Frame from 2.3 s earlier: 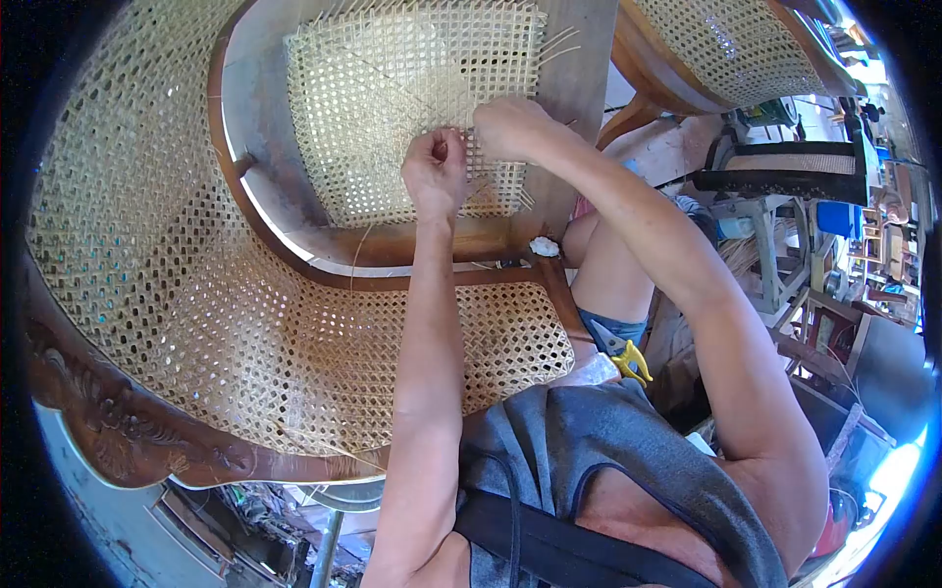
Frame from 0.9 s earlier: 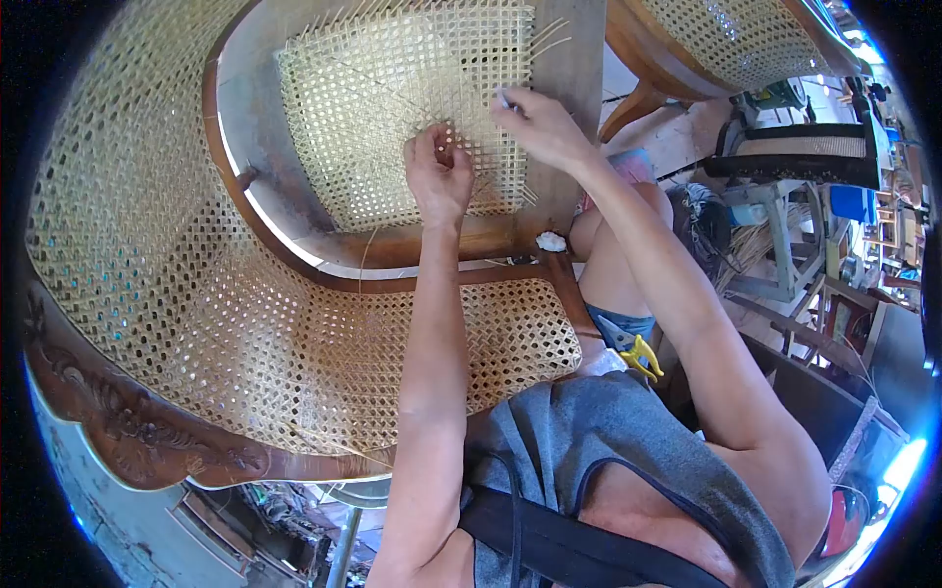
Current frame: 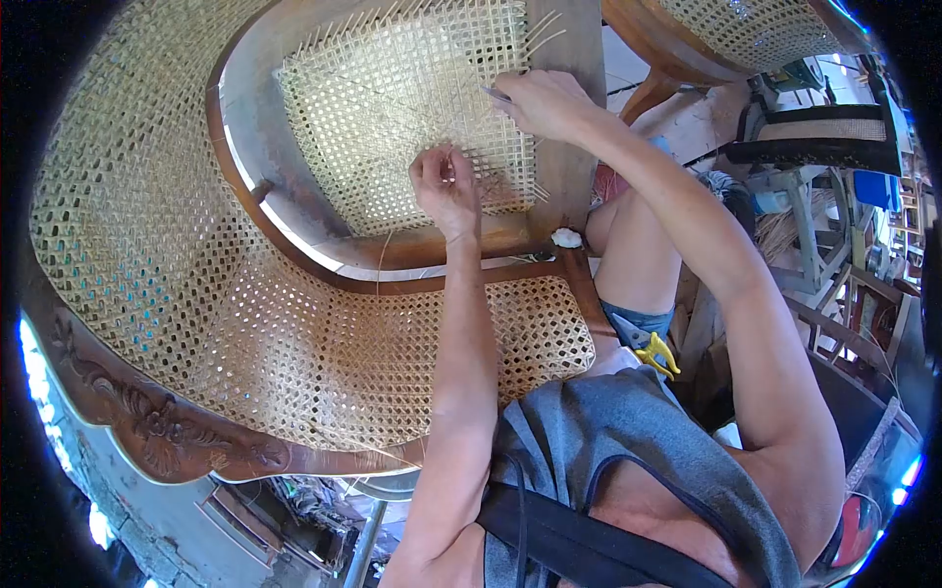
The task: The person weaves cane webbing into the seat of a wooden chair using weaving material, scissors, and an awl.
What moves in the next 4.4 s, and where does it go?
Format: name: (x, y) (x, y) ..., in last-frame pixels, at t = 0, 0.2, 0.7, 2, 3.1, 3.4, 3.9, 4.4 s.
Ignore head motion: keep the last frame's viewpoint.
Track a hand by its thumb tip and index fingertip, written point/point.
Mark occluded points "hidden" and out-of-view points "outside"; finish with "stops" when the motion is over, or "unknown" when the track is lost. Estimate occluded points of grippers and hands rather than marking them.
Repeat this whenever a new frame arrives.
metal awl with light blue handle: (499, 96) (501, 92) (535, 83) hidden (478, 122) stops
long thin cane strand: (446, 148) (448, 150) (503, 95) (465, 126) (455, 128) (448, 131) (452, 136) (460, 127)
left hand: (458, 157)/(449, 147) (460, 156)/(451, 148) (488, 113)/(487, 108) (466, 131)/(456, 128) (446, 131)/(446, 128) (445, 136)/(442, 137) (449, 140)/(443, 143) (459, 132)/(452, 131)
right hand: (502, 103)/(514, 95) (505, 95)/(514, 89) (524, 89)/(546, 77) (486, 117)/(499, 113) (498, 121)/(494, 114) (500, 116)/(497, 108) (498, 113)/(491, 104) (498, 114)/(503, 109)

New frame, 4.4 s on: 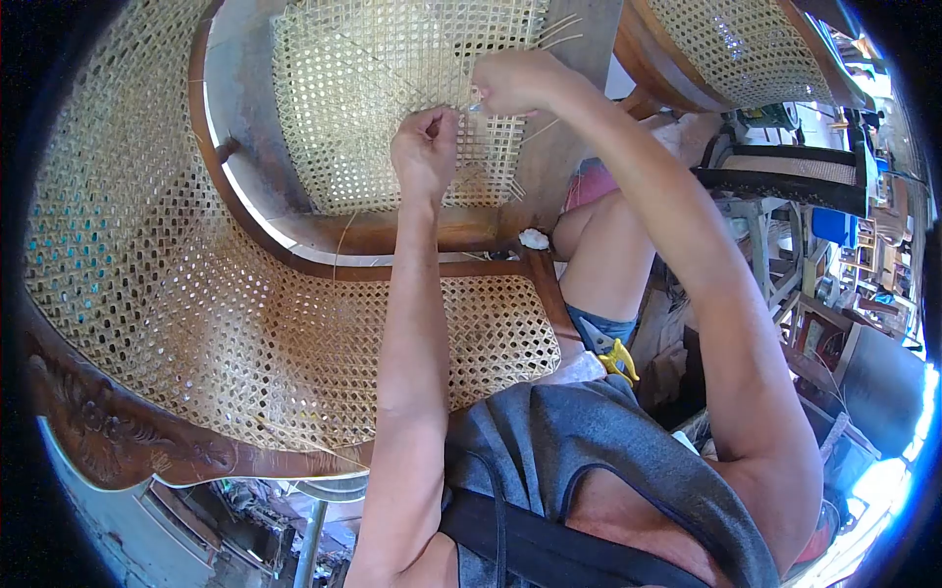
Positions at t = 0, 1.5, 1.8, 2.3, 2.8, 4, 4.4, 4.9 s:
metal awl with light blue handle: (474, 107) (546, 64) (496, 100) (512, 89) (528, 78) (559, 66) (501, 93) (498, 91)
long thin cane strand: (453, 110) (526, 74) (468, 101) (477, 100) (491, 96) (511, 77) (479, 91) (487, 87)
left hand: (452, 116)/(443, 114) (517, 88)/(513, 80) (462, 101)/(459, 103) (473, 102)/(461, 103) (480, 113)/(473, 107) (497, 79)/(494, 77) (475, 94)/(468, 99) (485, 85)/(470, 89)
right hand: (496, 103)/(501, 100) (543, 72)/(557, 63) (518, 106)/(514, 95) (501, 103)/(501, 103) (529, 86)/(552, 85) (557, 79)/(569, 73) (529, 102)/(525, 100) (514, 89)/(512, 82)

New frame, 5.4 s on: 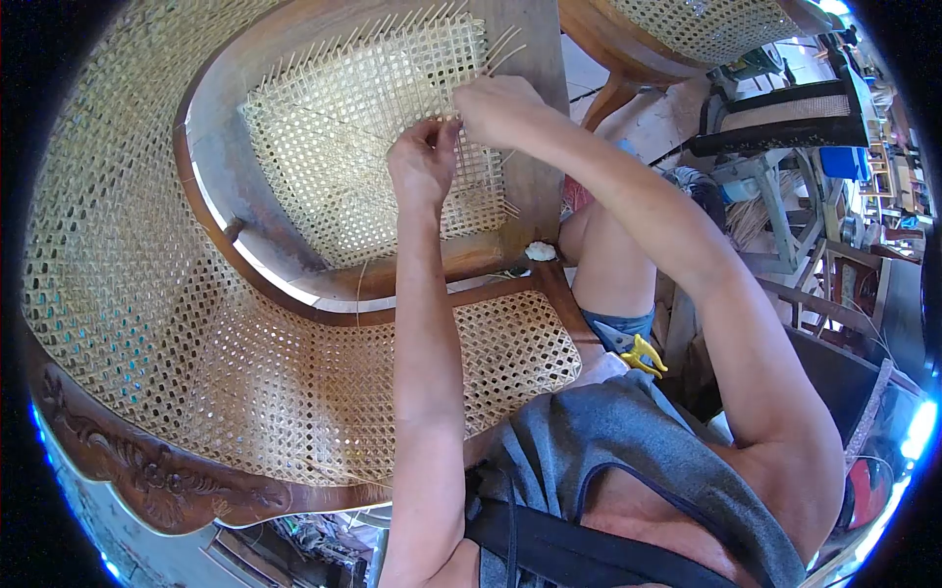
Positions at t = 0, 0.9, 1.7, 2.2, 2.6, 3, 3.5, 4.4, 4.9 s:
metal awl with light blue handle: (458, 119) hidden (493, 101) (490, 91) (517, 60) (476, 113) (497, 96) (537, 65) hidden
long thin cane strand: (453, 122) (439, 123) (445, 127) (449, 132) (470, 108) (453, 115) (453, 120) (482, 96) (466, 107)
left hand: (451, 126)/(441, 127) (440, 132)/(433, 130) (454, 132)/(441, 124) (456, 133)/(448, 135) (477, 120)/(464, 111) (450, 116)/(449, 119) (453, 124)/(449, 130) (477, 121)/(461, 109) (461, 110)/(463, 110)
right hand: (478, 121)/(477, 114) (472, 123)/(477, 119) (490, 106)/(504, 112) (510, 104)/(506, 88) (523, 78)/(528, 67) (501, 118)/(504, 116) (489, 122)/(487, 119) (531, 64)/(561, 73) (510, 103)/(516, 105)

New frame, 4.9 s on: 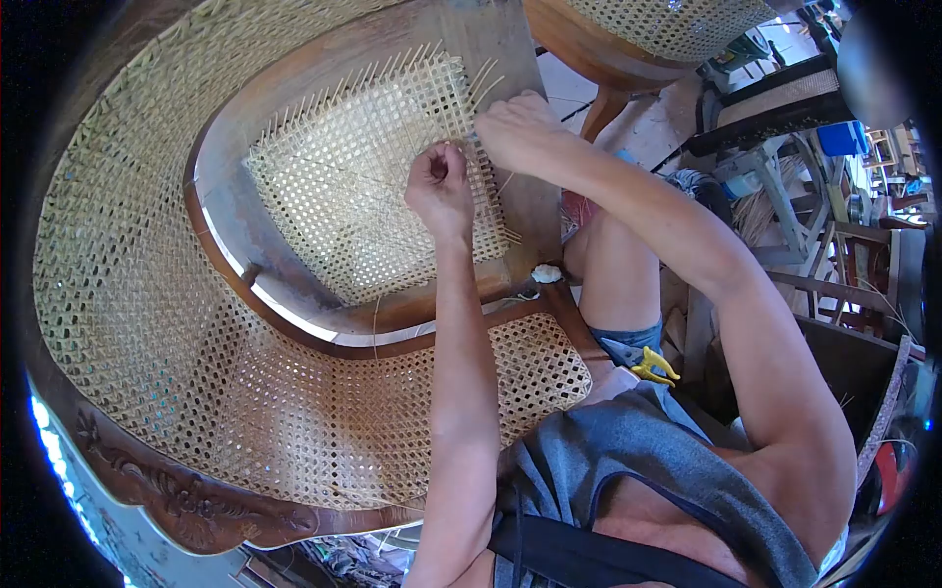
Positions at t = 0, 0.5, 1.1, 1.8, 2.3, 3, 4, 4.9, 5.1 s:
yellow-handled scissors: (646, 363) (646, 363) (646, 363) (646, 363) (646, 363) (646, 363) hidden (632, 359) (626, 353)
metal awl with light blue handle: hidden hidden hidden hidden (473, 125) (469, 124) (530, 95) (360, 309) (322, 316)
long thin cane strand: (455, 144) (459, 141) (470, 126) (462, 135) (458, 138) (465, 128) (448, 405) (375, 308) (373, 305)
left hand: (449, 148)/(452, 148) (454, 144)/(448, 147) (469, 143)/(459, 139) (452, 138)/(460, 139) (456, 141)/(463, 142) (469, 137)/(462, 132) (736, 540)/(755, 522) (395, 305)/(403, 302) (340, 314)/(350, 315)
right hand: (495, 136)/(502, 137) (484, 137)/(489, 136) (502, 97)/(539, 107) (495, 121)/(491, 107) (486, 116)/(484, 106) (492, 125)/(490, 111) (516, 111)/(534, 107) (654, 385)/(643, 349) (650, 386)/(636, 349)

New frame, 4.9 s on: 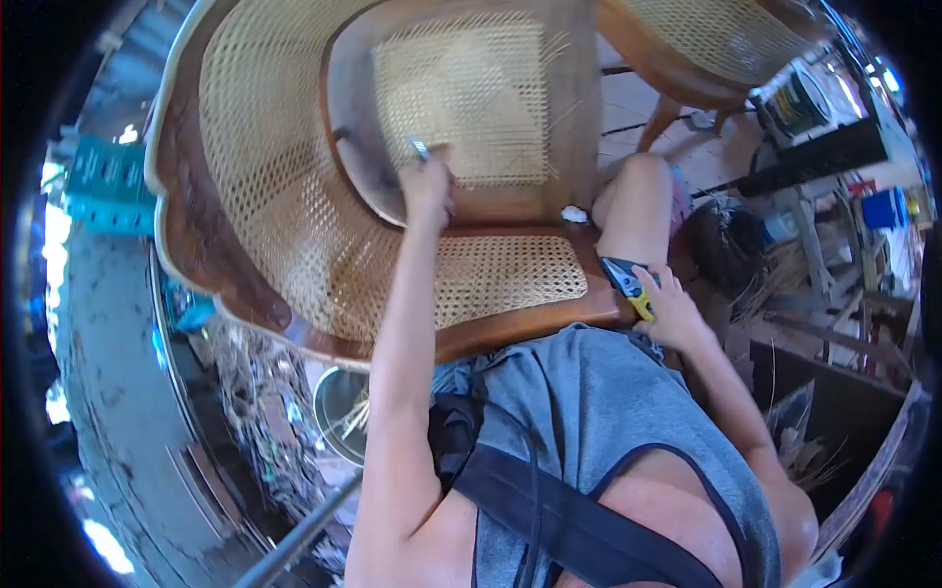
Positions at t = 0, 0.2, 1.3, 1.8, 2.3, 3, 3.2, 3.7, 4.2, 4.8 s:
yellow-handled scissors: (631, 290) (625, 286) (472, 219) (642, 295) (640, 304) stops
metal awl with light blue handle: (421, 150) (383, 175) (413, 196) (403, 201) (404, 200) (412, 197) (414, 198) (414, 199) (402, 185) (526, 152)
long thin cane strand: (426, 192) (423, 201) (441, 201) (431, 200) (436, 200) (435, 192) (437, 192) (440, 190) (430, 182) (487, 161)
left hand: (448, 155)/(454, 159) (398, 179)/(405, 184) (422, 197)/(426, 207) (422, 197)/(420, 201) (420, 198)/(421, 202) (425, 197)/(427, 206) (426, 195)/(424, 207) (425, 202)/(426, 206) (416, 182)/(424, 186) (487, 157)/(493, 152)
right hand: (647, 313)/(641, 267) (644, 318)/(635, 270) (444, 211)/(447, 210) (632, 301)/(638, 269) (596, 253)/(602, 247) (434, 189)/(426, 186) (434, 193)/(428, 186) (435, 185)/(428, 181) (427, 181)/(425, 179) (501, 146)/(504, 159)

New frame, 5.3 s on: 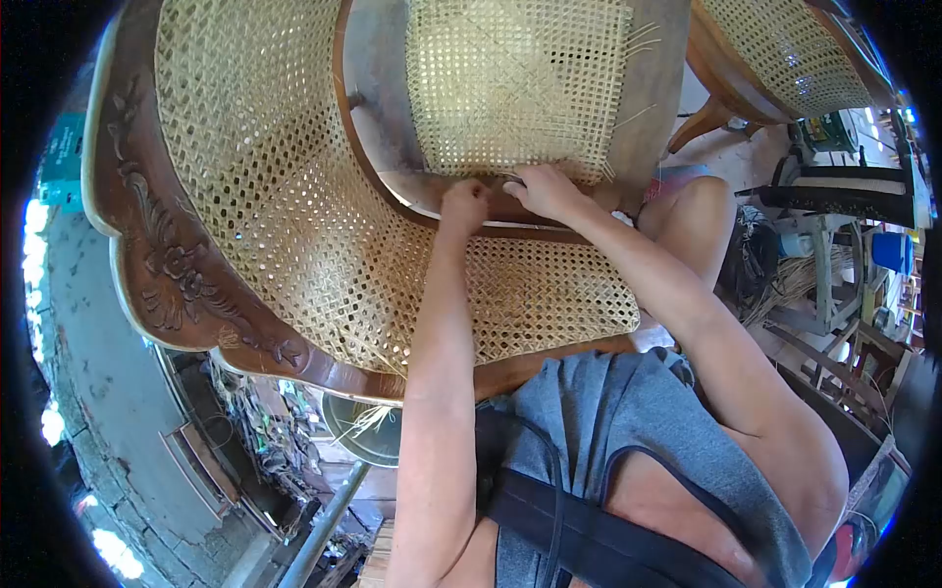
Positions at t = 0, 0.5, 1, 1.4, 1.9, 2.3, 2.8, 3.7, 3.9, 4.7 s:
metal awl with light blue handle: (514, 179) (491, 170) (482, 171) (483, 171) (484, 168) (483, 167) (483, 165) (516, 204) (522, 208) (516, 161)
long thin cane strand: (489, 184) (471, 174) (468, 174) (472, 171) (475, 163) (473, 162) (475, 161) (474, 164) (475, 164) (469, 182)
left hand: (488, 189)/(482, 189) (466, 180)/(462, 177) (468, 180)/(462, 171) (470, 176)/(463, 174) (476, 172)/(467, 171) (471, 170)/(464, 167) (474, 171)/(467, 168) (470, 175)/(466, 169) (470, 174)/(466, 169) (467, 191)/(467, 189)
right hand: (517, 182)/(524, 181) (511, 174)/(511, 172) (505, 163)/(505, 161) (506, 163)/(504, 163) (504, 160)/(505, 162) (504, 161)/(504, 162) (506, 160)/(507, 162) (492, 185)/(503, 194) (491, 179)/(502, 193) (508, 161)/(516, 166)

